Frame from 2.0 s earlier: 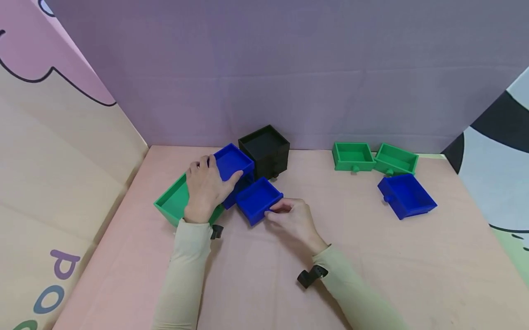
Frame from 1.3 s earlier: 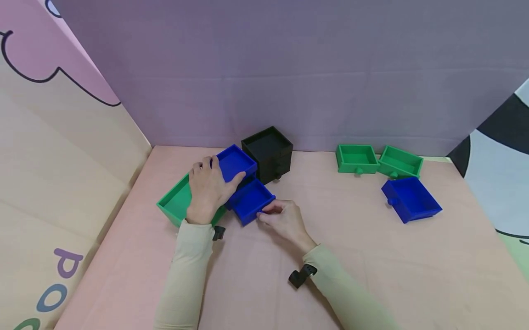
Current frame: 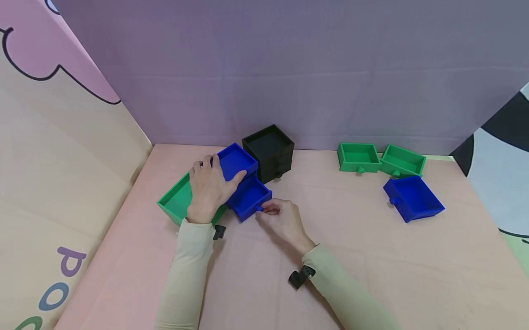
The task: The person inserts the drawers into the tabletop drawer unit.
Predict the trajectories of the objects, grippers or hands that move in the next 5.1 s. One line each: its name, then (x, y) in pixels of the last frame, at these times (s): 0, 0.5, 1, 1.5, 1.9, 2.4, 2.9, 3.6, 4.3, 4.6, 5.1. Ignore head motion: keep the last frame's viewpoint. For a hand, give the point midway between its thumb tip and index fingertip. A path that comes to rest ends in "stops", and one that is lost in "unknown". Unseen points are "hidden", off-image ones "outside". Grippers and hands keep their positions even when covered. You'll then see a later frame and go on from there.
right hand: (269, 210) (268, 208) (267, 206) (267, 205) (265, 204) (264, 203) (264, 201) (263, 201) (262, 200) stops

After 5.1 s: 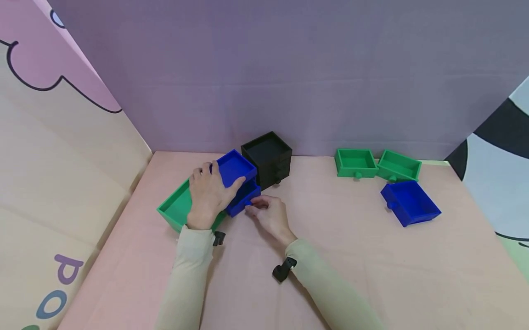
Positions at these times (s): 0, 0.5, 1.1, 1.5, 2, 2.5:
right hand: (259, 203) (257, 201) (257, 200) (271, 202) (307, 199) (368, 195)

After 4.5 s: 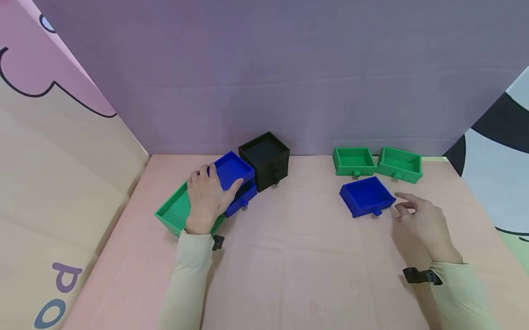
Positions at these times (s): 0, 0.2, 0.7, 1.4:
right hand: (400, 204) (387, 204) (378, 205) (378, 203)

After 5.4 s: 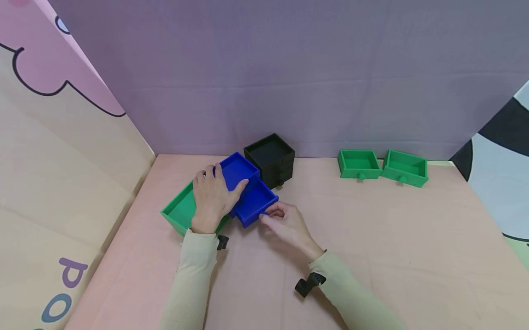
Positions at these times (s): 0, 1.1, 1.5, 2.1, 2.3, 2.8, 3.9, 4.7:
blue drawer: (254, 201) (253, 199) (251, 198) (249, 197) (248, 196) (247, 195) (245, 193) (243, 191)
left hand: (243, 172) (244, 172) (243, 172) (243, 172) (243, 172) (244, 172) (244, 172) (223, 185)
right hand: (273, 214) (274, 211) (271, 211) (270, 206) (267, 204) (264, 200) (259, 193) (312, 194)

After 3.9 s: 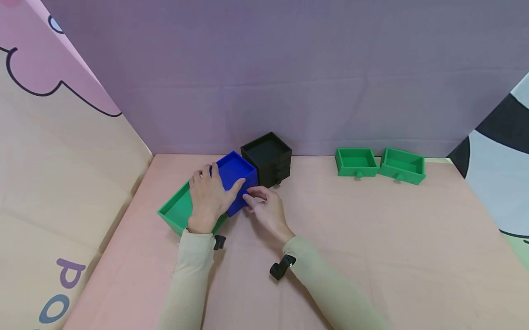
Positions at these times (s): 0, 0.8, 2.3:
left hand: (241, 171) (220, 184) (218, 193)
right hand: (256, 192) (309, 193) (364, 173)

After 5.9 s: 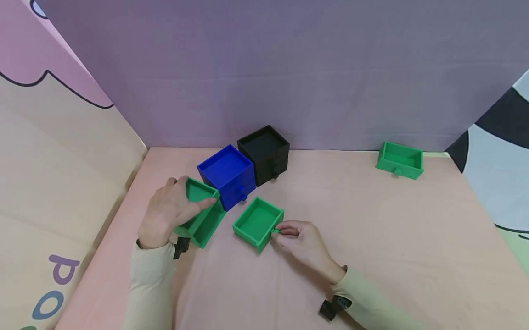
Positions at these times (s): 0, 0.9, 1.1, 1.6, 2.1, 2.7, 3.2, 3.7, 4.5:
green drawer: (258, 223) (228, 231) (224, 232) (220, 231) (220, 230) (218, 229) (214, 228) (211, 226) (207, 223)
right hand: (283, 231) (254, 239) (250, 240) (247, 238) (250, 240) (245, 239) (242, 237) (236, 233) (229, 228)

